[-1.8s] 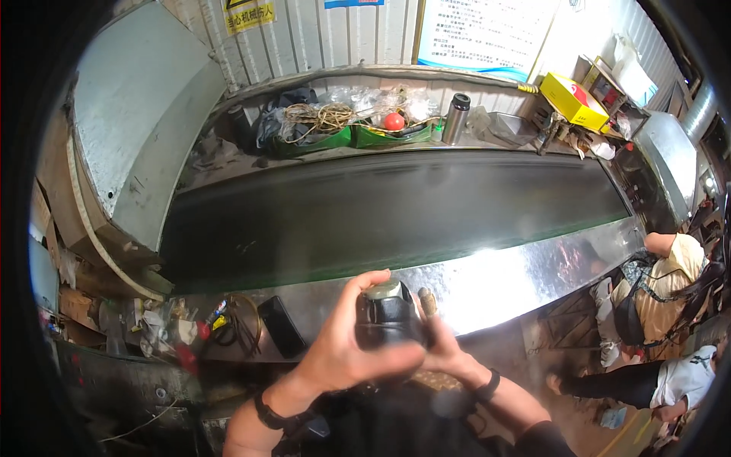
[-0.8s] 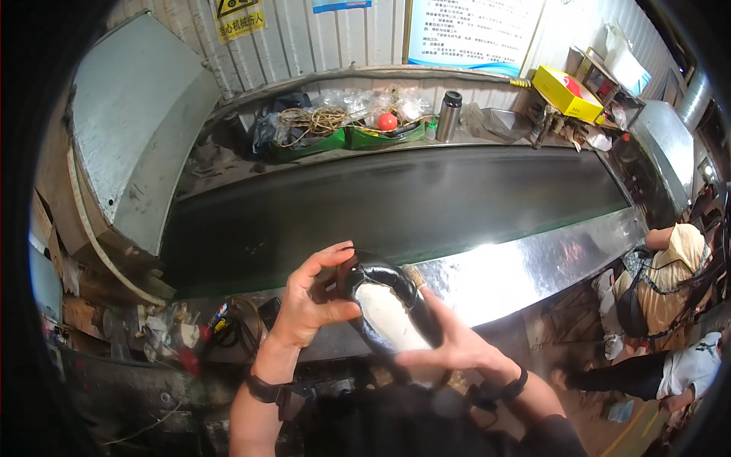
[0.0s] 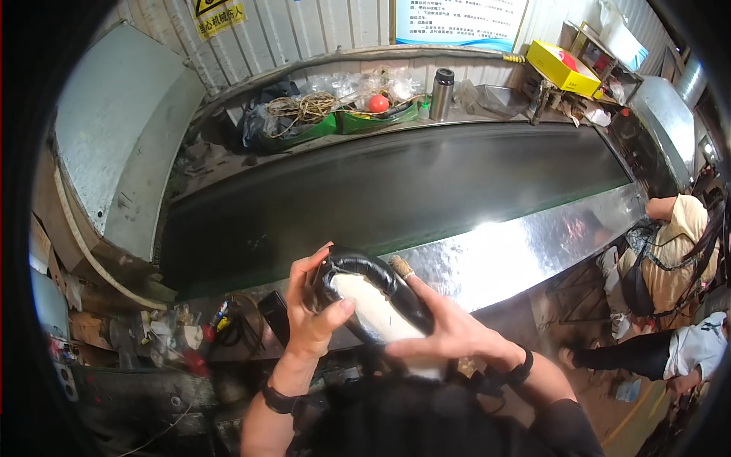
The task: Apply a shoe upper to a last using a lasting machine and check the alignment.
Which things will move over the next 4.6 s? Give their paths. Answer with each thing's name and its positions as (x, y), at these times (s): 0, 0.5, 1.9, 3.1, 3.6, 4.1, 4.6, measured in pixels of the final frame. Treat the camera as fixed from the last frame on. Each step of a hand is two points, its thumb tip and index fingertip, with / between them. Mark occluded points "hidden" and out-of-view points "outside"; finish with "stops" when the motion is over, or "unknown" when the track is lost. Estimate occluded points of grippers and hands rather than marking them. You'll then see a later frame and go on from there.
black leather shoe on a last: (377, 308) (380, 310) (373, 305) (382, 301) (390, 292) (414, 270) (395, 305)
left hand: (353, 304)/(323, 247) (361, 317)/(323, 247) (327, 305)/(339, 258) (403, 333)/(355, 259) (413, 320)/(368, 256) (406, 334)/(379, 282) (396, 281)/(368, 246)
right hand: (392, 354)/(402, 274) (389, 346)/(403, 263) (390, 361)/(401, 276) (388, 336)/(396, 268) (428, 298)/(425, 294) (437, 262)/(411, 260) (423, 325)/(420, 273)

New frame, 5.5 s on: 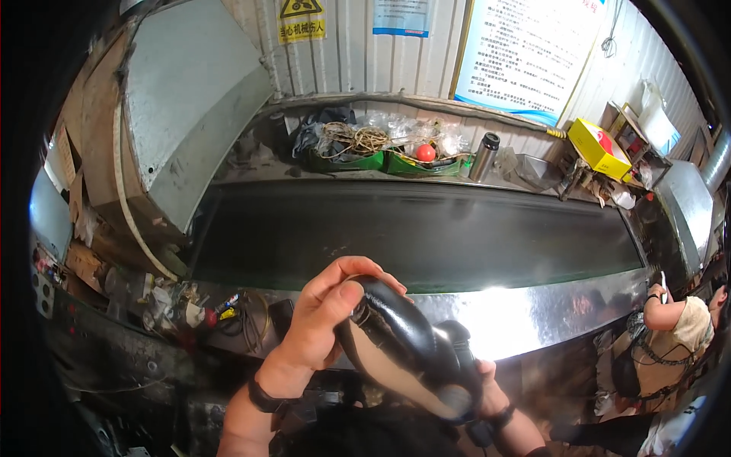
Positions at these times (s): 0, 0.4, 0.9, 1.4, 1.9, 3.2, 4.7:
black leather shoe on a last: (405, 348) (407, 349) (373, 341) (371, 343) (363, 339) (414, 328) (402, 322)
left hand: (350, 278)/(379, 272) (351, 306)/(364, 263) (360, 321)/(347, 279) (355, 330)/(347, 290) (333, 316)/(320, 295) (371, 278)/(380, 280) (394, 295)/(355, 250)
right hand: (475, 367)/(437, 353) (477, 366)/(437, 347) (408, 403)/(440, 313) (414, 409)/(416, 343) (406, 411)/(429, 317) (434, 402)/(462, 323) (442, 405)/(466, 339)

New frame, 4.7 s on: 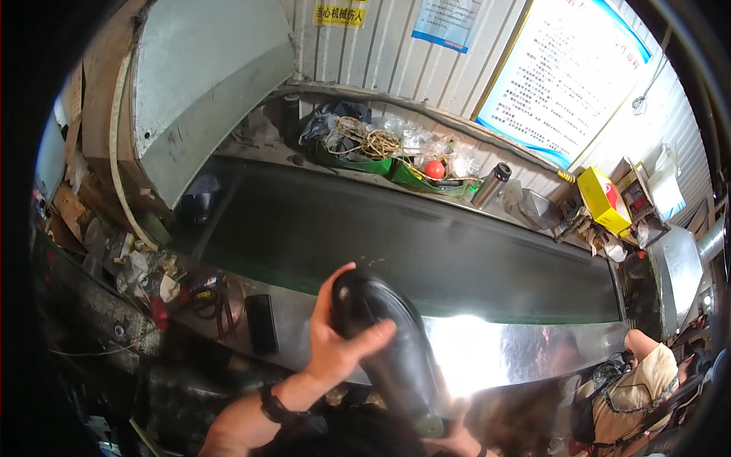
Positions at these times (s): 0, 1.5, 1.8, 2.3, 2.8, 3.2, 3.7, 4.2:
black leather shoe on a last: (388, 348) (427, 344) (391, 352) (383, 347) (391, 367) (393, 378) (441, 354) (489, 307)
left hand: (389, 326)/(355, 269) (334, 335)/(338, 337) (330, 341)/(336, 344) (329, 334)/(334, 335) (379, 392)/(363, 326) (364, 377)/(366, 342) (328, 346)/(330, 316) (292, 341)/(293, 355)
right hand: (412, 431)/(445, 370) (437, 367)/(461, 315) (389, 374)/(397, 319) (382, 382)/(375, 352) (444, 339)/(428, 336) (411, 397)/(417, 372) (483, 372)/(494, 315) (520, 299)/(528, 292)

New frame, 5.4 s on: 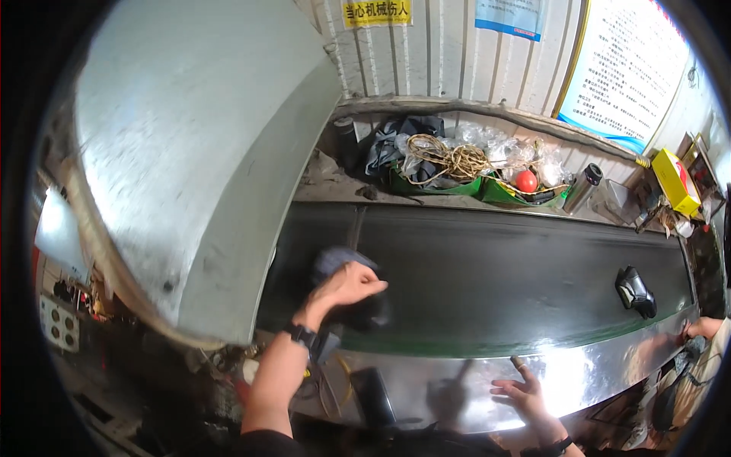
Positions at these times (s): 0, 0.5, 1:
black shoe upper with grey lining: (352, 288) (504, 353) (531, 383)
green shoe last with white insole: hidden (291, 266) outside
left hand: (380, 283)/(369, 287) (294, 296)/(268, 284) (415, 390)/(425, 372)
right hand: (506, 385)/(516, 360) (536, 388)/(542, 372) (563, 385)/(552, 371)

